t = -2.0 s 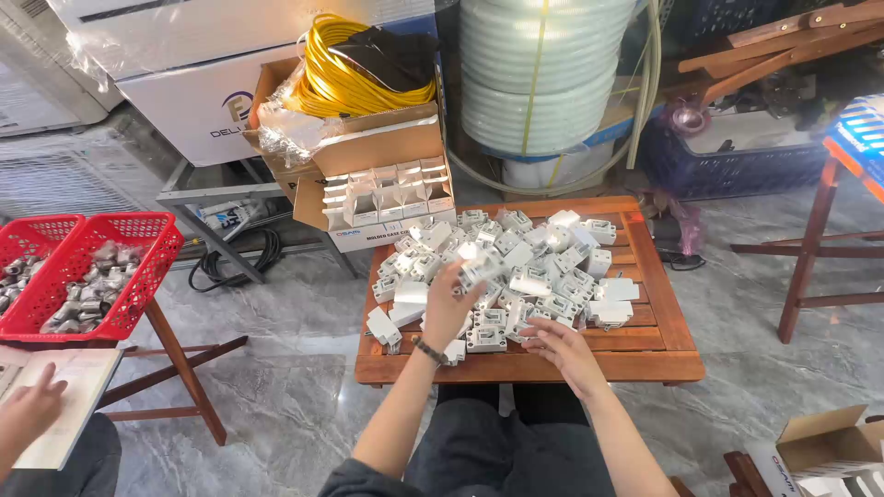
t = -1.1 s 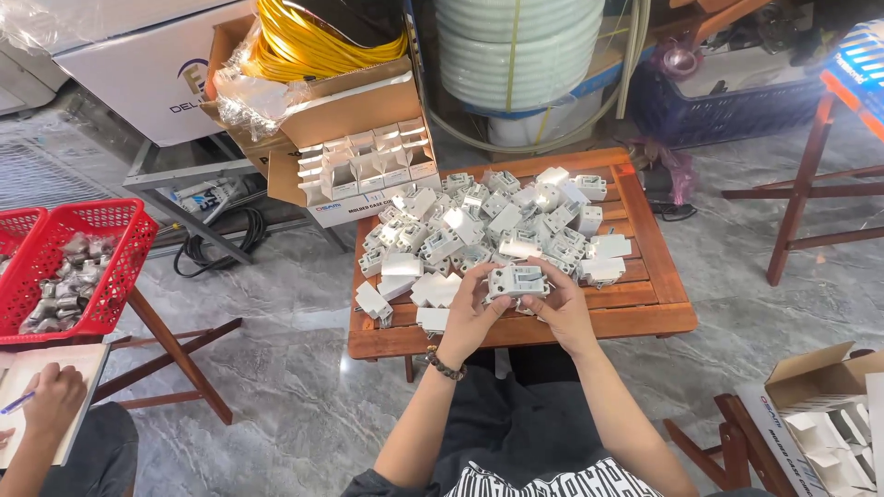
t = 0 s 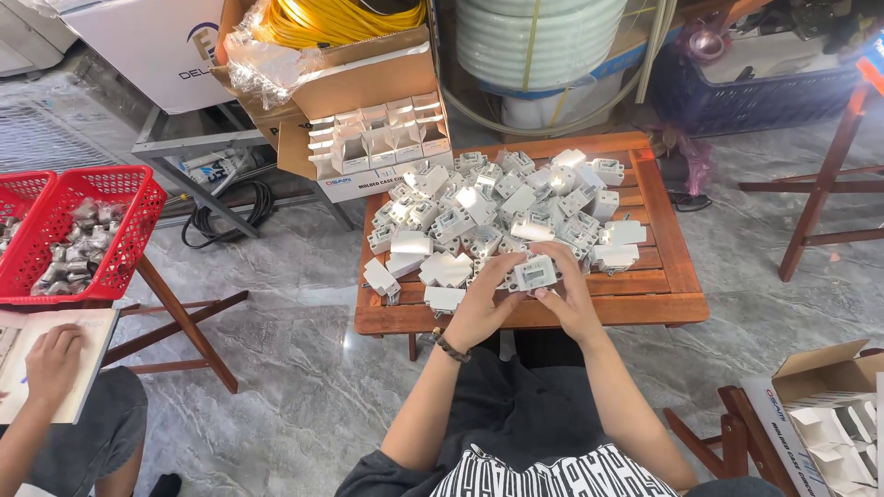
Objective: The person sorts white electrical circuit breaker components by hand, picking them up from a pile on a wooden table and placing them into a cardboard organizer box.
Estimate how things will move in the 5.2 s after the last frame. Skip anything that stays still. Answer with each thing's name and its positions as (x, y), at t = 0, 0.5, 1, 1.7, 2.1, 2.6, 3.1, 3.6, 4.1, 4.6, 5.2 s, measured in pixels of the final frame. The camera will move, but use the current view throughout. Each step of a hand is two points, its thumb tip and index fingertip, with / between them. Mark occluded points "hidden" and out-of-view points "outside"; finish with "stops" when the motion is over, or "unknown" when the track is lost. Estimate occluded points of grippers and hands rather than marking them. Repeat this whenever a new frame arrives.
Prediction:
left hand: (524, 291)/(525, 251) (524, 292)/(531, 258) (539, 276)/(516, 261) (529, 306)/(530, 256) (529, 297)/(527, 255) (503, 285)/(503, 253) (506, 285)/(500, 264) (505, 290)/(490, 250) (509, 283)/(497, 256) (501, 276)/(500, 273) (498, 272)/(501, 295)
right hand: (531, 284)/(534, 250) (543, 265)/(532, 261) (521, 291)/(521, 258) (518, 277)/(542, 268) (543, 274)/(543, 264) (543, 287)/(553, 251) (544, 289)/(549, 252) (549, 279)/(543, 263) (559, 272)/(549, 258) (547, 279)/(549, 246) (556, 268)/(545, 262)

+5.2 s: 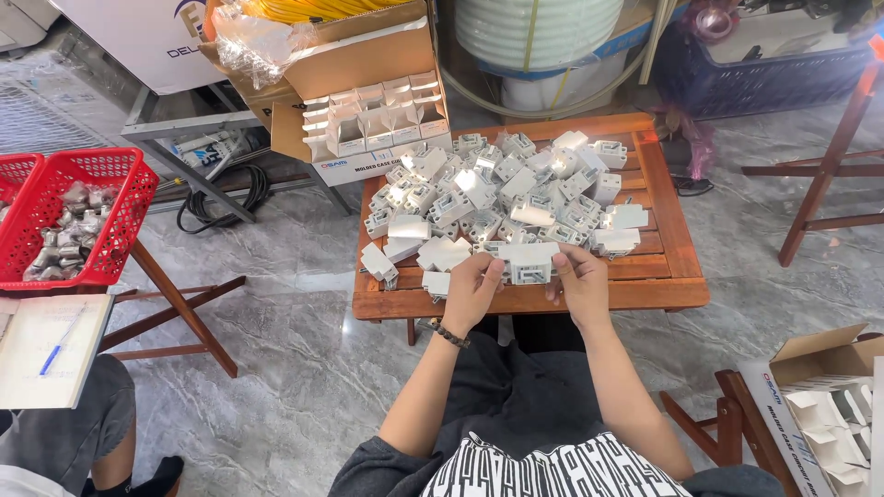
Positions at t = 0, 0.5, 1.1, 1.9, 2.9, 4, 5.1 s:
left hand: (499, 256)/(502, 279) (537, 286)/(514, 239) (519, 274)/(499, 243) (535, 277)/(523, 246) (521, 272)/(514, 242) (530, 281)/(506, 237) (527, 276)/(509, 235)
right hand: (558, 252)/(546, 245) (559, 246)/(548, 258) (554, 253)/(540, 263) (547, 253)/(532, 272) (552, 264)/(551, 249) (550, 261)/(532, 278) (556, 258)/(548, 243)

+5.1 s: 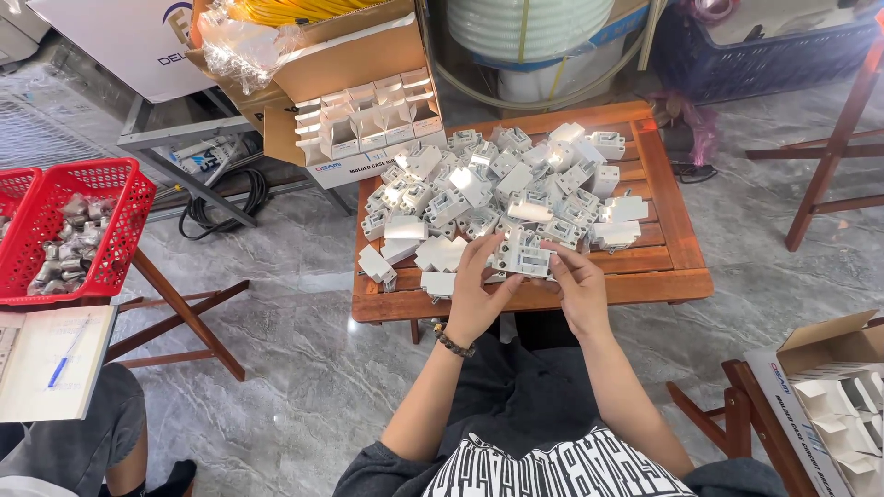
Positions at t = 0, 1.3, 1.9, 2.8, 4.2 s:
white circuit breaker: (524, 255) (536, 265) (516, 254) (506, 291) (511, 286)
small white cardboard box: (312, 150) (312, 150) (312, 150) (312, 150) (307, 128)
left hand: (522, 275)/(503, 234) (530, 299)/(524, 245) (506, 273)/(493, 237) (494, 304)/(488, 284) (344, 138)/(322, 127)
right hand: (551, 255)/(543, 241) (512, 266)/(529, 247) (527, 275)/(536, 235) (523, 302)/(525, 283) (550, 281)/(550, 272)

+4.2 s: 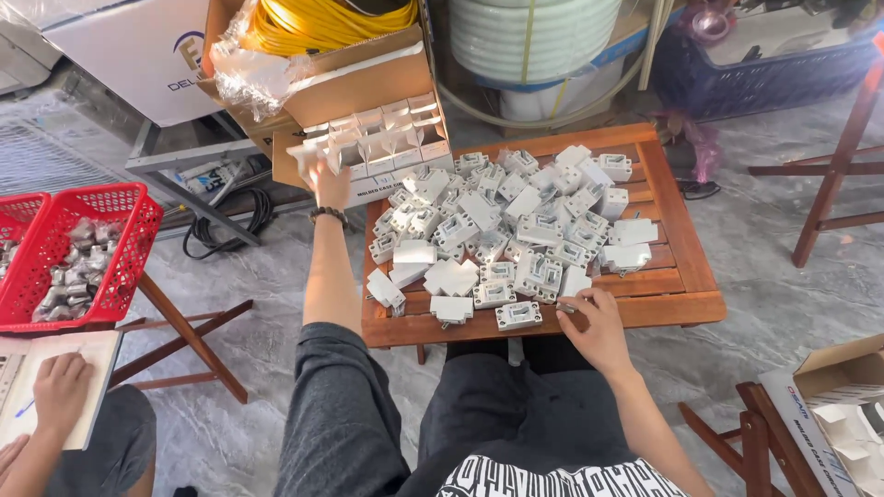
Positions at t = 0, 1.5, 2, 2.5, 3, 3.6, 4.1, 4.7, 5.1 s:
white circuit breaker: (518, 316) (521, 321) (492, 324) (523, 364) (528, 354) (525, 350) (513, 318) (510, 313) hidden
small white cardboard box: (312, 159) (576, 317) (550, 302) (519, 321) (522, 315) (525, 315) (516, 305) (516, 325) (521, 322)
left hand: (348, 165)/(326, 155) (513, 332)/(507, 310) (492, 336)/(480, 317) (515, 377)/(520, 347) (520, 364)/(524, 335) (517, 360)/(522, 328) (510, 331)/(509, 299) (505, 316)/(514, 299) (515, 321)/(515, 311)
right hand: (557, 311)/(557, 301) (584, 338)/(591, 302) (556, 320)/(566, 286) (526, 337)/(534, 307) (531, 314)/(543, 290) (533, 313)/(522, 295) (540, 314)/(525, 284) (534, 313)/(520, 289) (536, 314)/(535, 312)

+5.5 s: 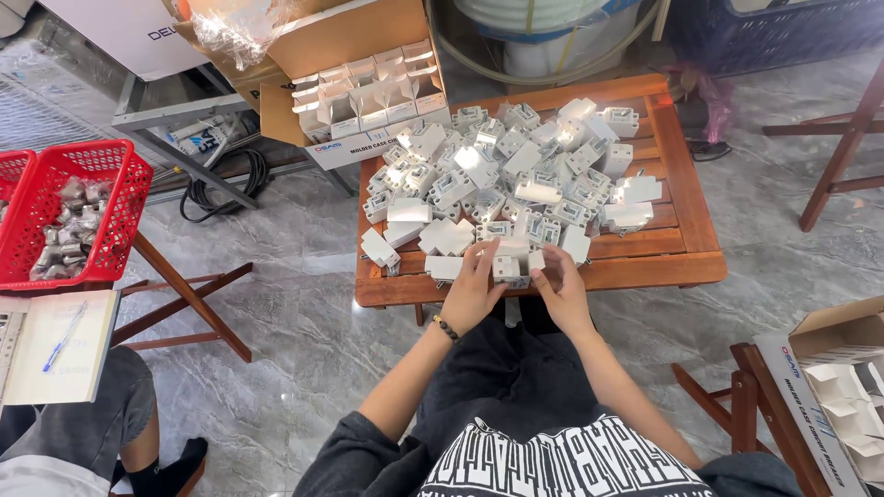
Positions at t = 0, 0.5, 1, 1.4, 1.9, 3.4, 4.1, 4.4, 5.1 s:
small clear plastic bag: hidden hidden hidden (469, 206) (504, 239) (526, 234) stops
left hand: (502, 282)/(496, 238) (475, 249)/(480, 227) (478, 226)/(487, 213) (482, 203)/(477, 195) (501, 226)/(507, 217) (523, 241)/(521, 233) (503, 234)/(518, 226) (509, 255)/(527, 227) (523, 246)/(522, 237)
right hand: (534, 267)/(546, 247) (562, 269)/(570, 250) (577, 276)/(575, 265) (561, 254)/(558, 244) (516, 231)/(506, 205) (536, 251)/(543, 210) (524, 263)/(535, 249) (531, 254)/(541, 236) (528, 242)/(533, 230)

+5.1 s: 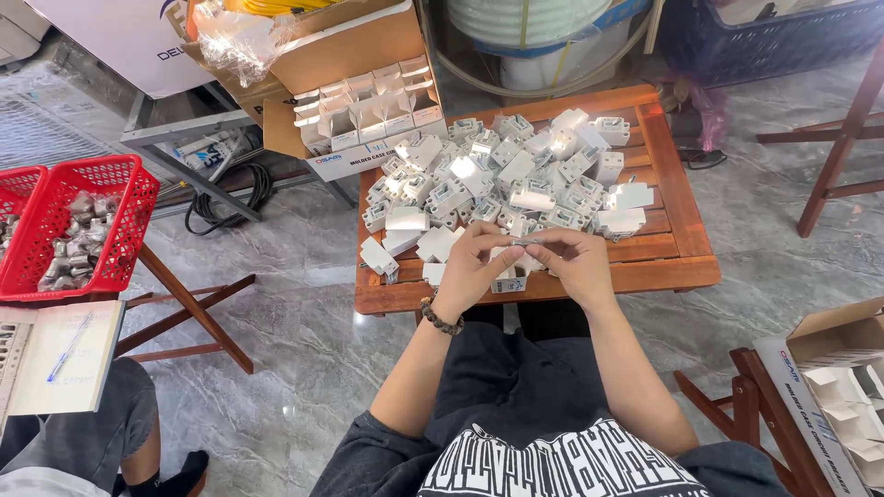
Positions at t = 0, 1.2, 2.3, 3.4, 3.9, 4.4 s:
left hand: (518, 250)/(517, 241) (506, 257)/(514, 238) (504, 253)/(507, 244) (482, 264)/(480, 250) (492, 275)/(503, 256) (491, 275)/(502, 262)
right hand: (523, 246)/(528, 235) (528, 251)/(525, 251) (535, 253)/(540, 240) (526, 260)/(525, 251) (514, 262)/(513, 253) (515, 273)/(513, 260)

